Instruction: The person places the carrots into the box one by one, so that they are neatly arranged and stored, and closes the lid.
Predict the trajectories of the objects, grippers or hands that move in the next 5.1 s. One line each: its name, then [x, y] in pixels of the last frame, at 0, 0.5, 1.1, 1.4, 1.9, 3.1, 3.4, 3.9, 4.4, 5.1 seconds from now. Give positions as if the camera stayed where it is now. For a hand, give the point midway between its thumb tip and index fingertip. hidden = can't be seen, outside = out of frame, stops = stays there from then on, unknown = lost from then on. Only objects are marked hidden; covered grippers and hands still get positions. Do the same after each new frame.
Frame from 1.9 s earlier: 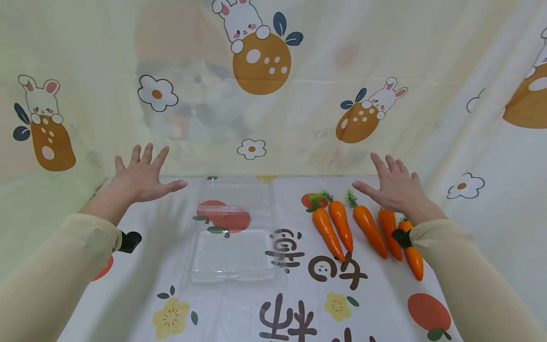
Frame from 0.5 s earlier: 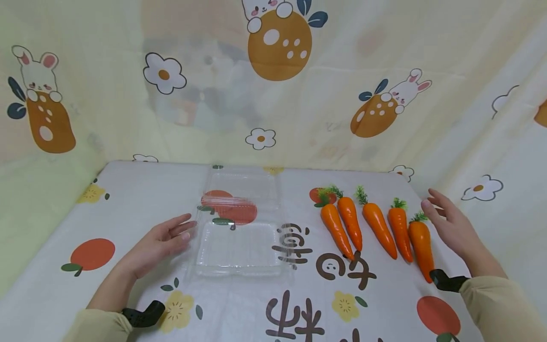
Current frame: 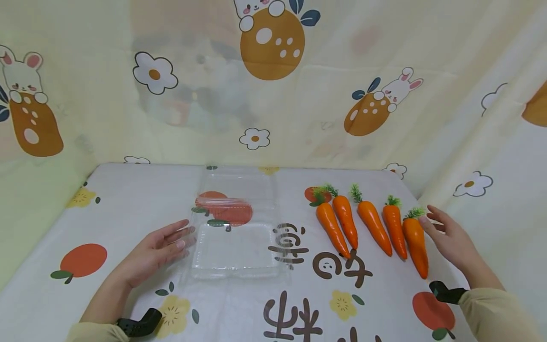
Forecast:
orange toy carrot: [416, 245] [416, 245] [417, 244] [417, 244] [419, 244] [389, 189] [365, 181] [320, 174] [285, 184] [243, 210]
right hand: [428, 211] [423, 227] [420, 231] [421, 231] [424, 229] [392, 181] [368, 171] [325, 166] [291, 177] [247, 204]

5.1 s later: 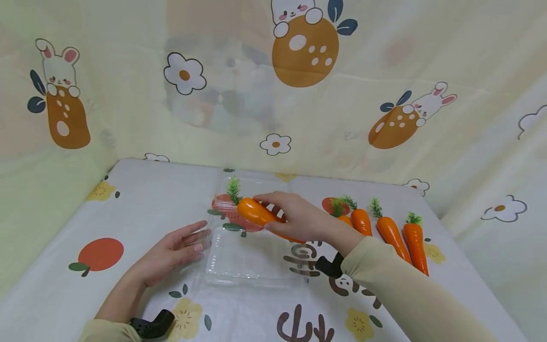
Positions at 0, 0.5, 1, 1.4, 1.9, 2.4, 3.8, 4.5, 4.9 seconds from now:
orange toy carrot: [263, 218] [252, 240] [251, 259] [253, 268] stops
right hand: [268, 212] [257, 236] [255, 254] [255, 262] [258, 262] [263, 259] [386, 202] [426, 220] [428, 231]

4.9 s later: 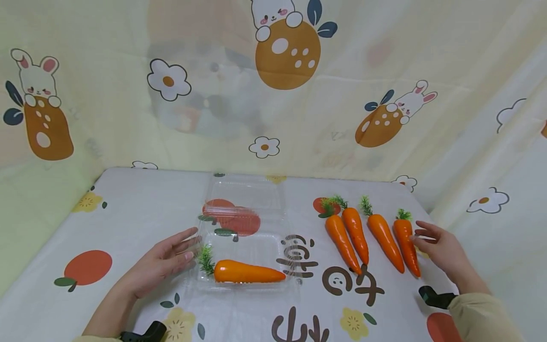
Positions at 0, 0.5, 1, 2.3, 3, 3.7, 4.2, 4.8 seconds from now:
orange toy carrot: [406, 244] [406, 243] [406, 244] [378, 201] [300, 201] [252, 231] [245, 250] [246, 254]
right hand: [417, 227] [410, 230] [411, 231] [383, 193] [307, 196] [261, 226] [253, 245] [252, 249]

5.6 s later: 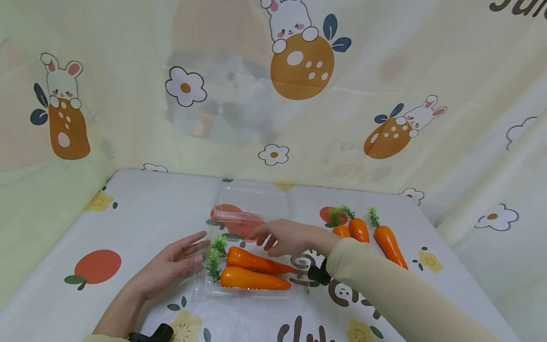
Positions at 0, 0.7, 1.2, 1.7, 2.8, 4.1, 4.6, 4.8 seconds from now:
orange toy carrot: [390, 247] [390, 247] [390, 247] [390, 247] [392, 252] [400, 242] [386, 224] [374, 218]
right hand: [268, 245] [314, 218] [356, 209] [389, 217] [398, 243] [406, 237] [391, 220] [379, 215]

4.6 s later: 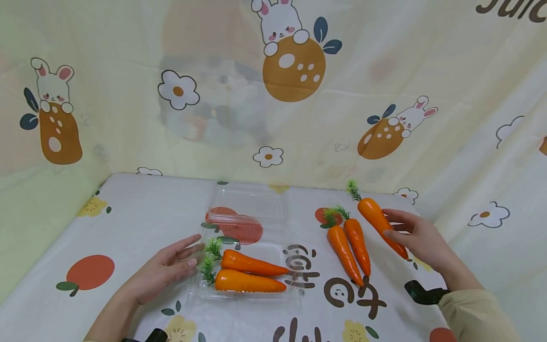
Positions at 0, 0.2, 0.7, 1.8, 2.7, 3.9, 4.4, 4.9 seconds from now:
orange toy carrot: [379, 223] [367, 218] [314, 213] [257, 235] [251, 244] stops
right hand: [385, 220] [373, 215] [324, 212] [270, 232] [263, 240] [274, 234] [301, 219] [334, 214]

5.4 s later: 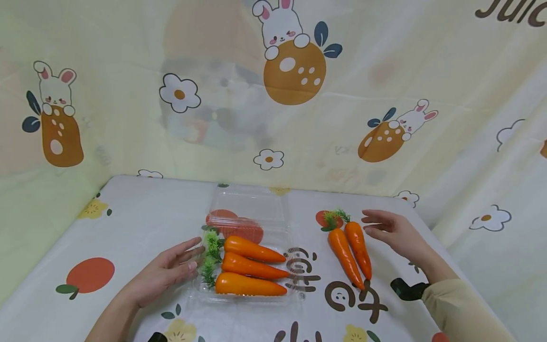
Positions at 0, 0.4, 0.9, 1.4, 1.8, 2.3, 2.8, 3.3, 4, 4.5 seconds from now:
orange toy carrot: [359, 247] [359, 247] [359, 247] [358, 246] [358, 246] [358, 246] [367, 241] [367, 230] [335, 214] [303, 212]
right hand: [368, 219] [375, 226] [368, 237] [365, 238] [365, 238] [366, 238] [372, 233] [371, 222] [342, 209] [312, 209]

